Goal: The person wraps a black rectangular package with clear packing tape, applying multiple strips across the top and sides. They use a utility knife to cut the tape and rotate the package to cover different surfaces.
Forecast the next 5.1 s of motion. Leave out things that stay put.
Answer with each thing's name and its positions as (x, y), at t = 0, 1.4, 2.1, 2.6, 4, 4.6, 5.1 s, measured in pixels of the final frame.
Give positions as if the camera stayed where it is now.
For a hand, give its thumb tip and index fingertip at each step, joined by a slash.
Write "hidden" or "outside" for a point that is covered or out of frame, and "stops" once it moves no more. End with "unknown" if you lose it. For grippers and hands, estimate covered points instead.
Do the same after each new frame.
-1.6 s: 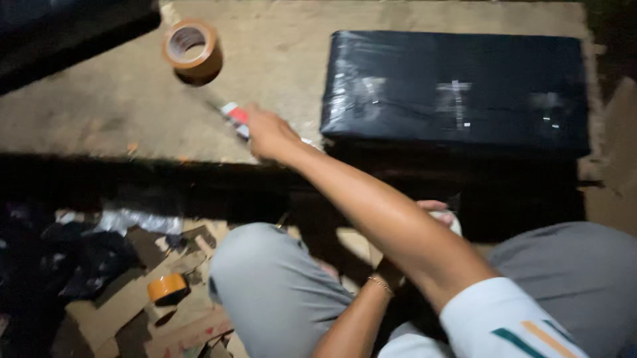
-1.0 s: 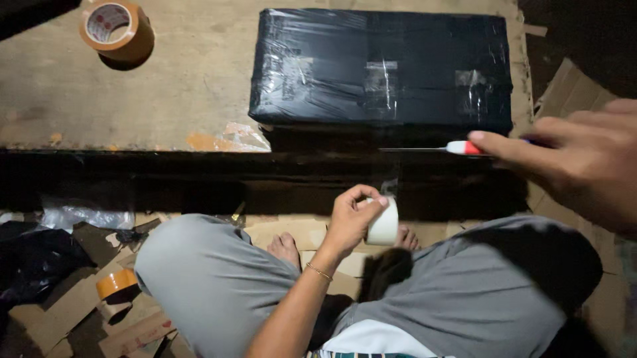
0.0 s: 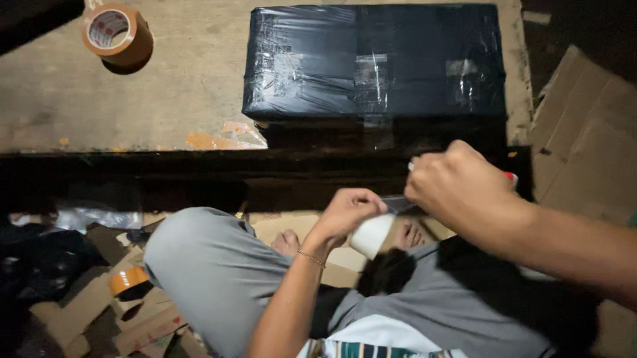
clear packing tape roll: (372, 235) (182, 158) (187, 181) (213, 153) (266, 156) (321, 177) (336, 204)
red, white and blue utility knife: (453, 176) (191, 116) stops
left hand: (379, 206)/(382, 206) (129, 148)/(131, 144) (134, 165)/(146, 166) (173, 137)/(179, 140) (235, 136)/(234, 132) (292, 170)/(288, 146) (321, 187)/(306, 151)
right hand: (453, 184)/(466, 187) (317, 111)/(319, 107) (328, 150)/(349, 107) (333, 170)/(368, 162) (373, 197)/(375, 161) (329, 227)/(330, 177) (359, 244)/(346, 202)

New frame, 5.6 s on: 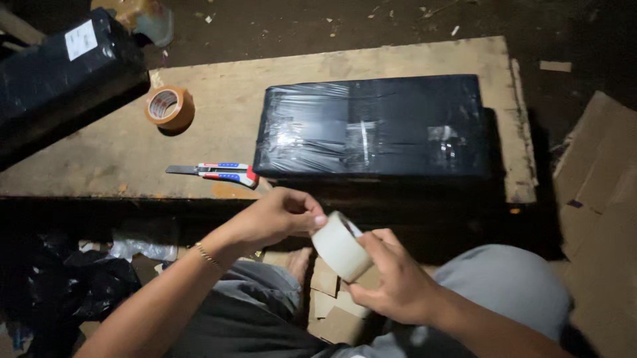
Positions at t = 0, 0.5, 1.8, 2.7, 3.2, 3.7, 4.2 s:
clear packing tape roll: (343, 246) (363, 213) (379, 146) (353, 149) (328, 154) (326, 155) (353, 141)
left hand: (325, 219)/(324, 221) (350, 229)/(355, 212) (343, 174)/(343, 150) (316, 171)/(314, 166) (307, 159)/(305, 164) (310, 160)/(303, 156) (328, 148)/(322, 136)
right hand: (352, 288)/(354, 243) (362, 235)/(357, 213) (367, 188)/(379, 195) (349, 193)/(359, 194) (327, 193)/(339, 187) (334, 188)/(339, 174) (348, 182)/(352, 176)

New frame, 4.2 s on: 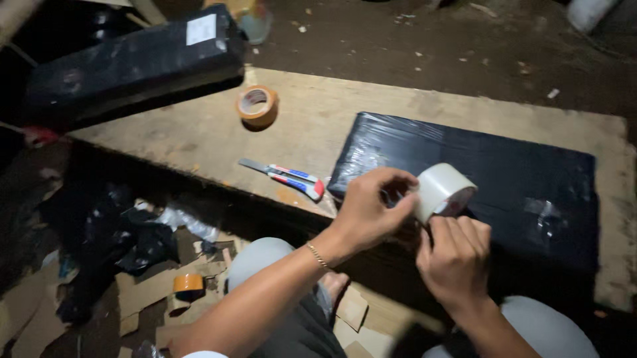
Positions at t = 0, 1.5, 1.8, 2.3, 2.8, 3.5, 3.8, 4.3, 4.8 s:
clear packing tape roll: (444, 193) (410, 216) (420, 219) (415, 233) (456, 263) (500, 282) (570, 257) (568, 216) (560, 207)
left hand: (417, 194)/(413, 180) (388, 177)/(376, 162) (385, 176)/(381, 155) (390, 171)/(382, 173) (531, 182)/(472, 182) (601, 190)/(523, 171) (620, 143)/(541, 142) (556, 156)/(525, 135) (575, 144)/(540, 136)
right hand: (423, 231)/(431, 228) (394, 236)/(411, 234) (398, 244)/(421, 243) (404, 259)/(419, 246) (441, 308)/(455, 284) (491, 303)/(490, 293) (549, 291)/(561, 256) (559, 231)/(557, 215) (553, 227)/(558, 212)

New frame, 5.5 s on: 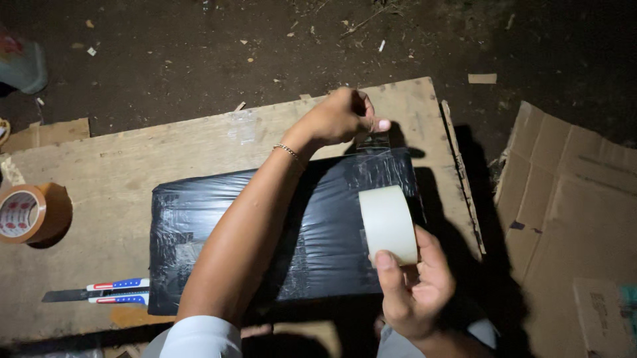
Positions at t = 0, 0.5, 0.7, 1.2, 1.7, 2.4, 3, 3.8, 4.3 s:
clear packing tape roll: (388, 226) (388, 224) (389, 224) (387, 227) (387, 222) (384, 216) (380, 205) (392, 251) (397, 314)
left hand: (388, 126)/(363, 127) (382, 128)/(359, 133) (382, 123)/(354, 133) (379, 127)/(354, 131) (357, 151)/(355, 145) (348, 90)/(356, 82) (358, 283)/(335, 191) (360, 275)/(338, 193) (347, 260)/(338, 198)
right hand: (385, 254)/(395, 224) (389, 246)/(397, 219) (389, 245)/(396, 219) (388, 245)/(391, 222) (388, 236)/(391, 213) (384, 219)/(368, 207) (375, 215)/(368, 206) (387, 261)/(382, 251) (403, 302)/(388, 306)

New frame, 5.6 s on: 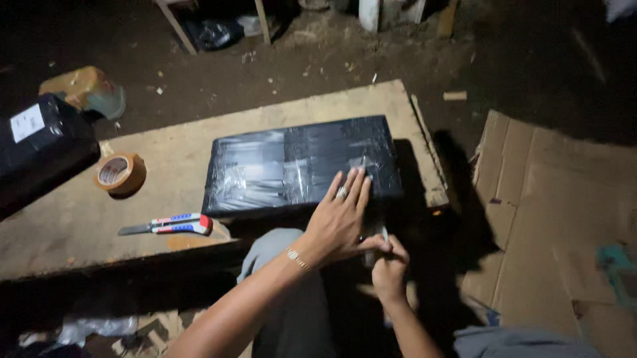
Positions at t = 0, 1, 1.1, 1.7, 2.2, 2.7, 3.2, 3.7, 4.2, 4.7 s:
black plastic-wrapped package: (302, 167) (302, 167) (302, 167) (323, 175) (308, 179) (311, 192) (299, 172) (292, 124) (281, 131) (291, 130)
clear packing tape roll: (378, 249) (382, 255) (381, 253) (380, 251) (373, 252) (389, 253) (385, 180) (363, 89) (365, 91) (384, 156)
left hand: (387, 246)/(362, 176) (383, 125)/(348, 137) (380, 125)/(347, 138) (239, 227)/(213, 207) (219, 199)/(231, 204) (216, 212)/(233, 217) (201, 158)/(222, 190) (201, 120)/(179, 88) (354, 138)/(326, 72) (348, 135)/(324, 73)
right hand: (380, 238)/(373, 245) (394, 251)/(387, 265) (395, 251)/(386, 261) (393, 250)/(388, 262) (386, 247)/(378, 259) (406, 251)/(395, 262) (394, 161)/(384, 173) (366, 43)/(354, 72) (373, 51)/(364, 71) (402, 130)/(391, 147)

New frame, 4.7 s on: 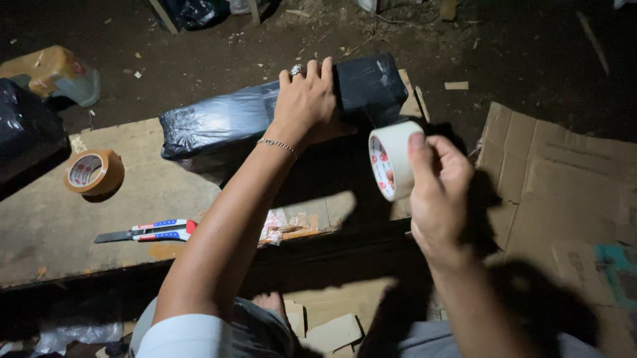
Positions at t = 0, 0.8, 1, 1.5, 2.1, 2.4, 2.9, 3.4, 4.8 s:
black plastic-wrapped package: (287, 124) (286, 118) (280, 110) (277, 95) (282, 99) (283, 129) (279, 161) stops
clear packing tape roll: (395, 160) (382, 173) (377, 156) (353, 98) (341, 66) (345, 98) (343, 135) (346, 131) (364, 239)
left hand: (348, 129)/(322, 60) (336, 134)/(357, 56) (340, 118)/(364, 41) (328, 75)/(341, 20) (308, 52)/(294, 52) (310, 80)/(296, 74) (311, 126)/(299, 98) (333, 268)/(327, 240) (339, 201)/(315, 131)
right hand: (418, 132)/(403, 149) (396, 168)/(391, 182) (392, 149)/(385, 163) (361, 84)/(358, 99) (349, 31)/(344, 54) (352, 69)/(347, 90) (352, 111)/(348, 131) (341, 137)/(339, 135) (376, 230)/(367, 244)

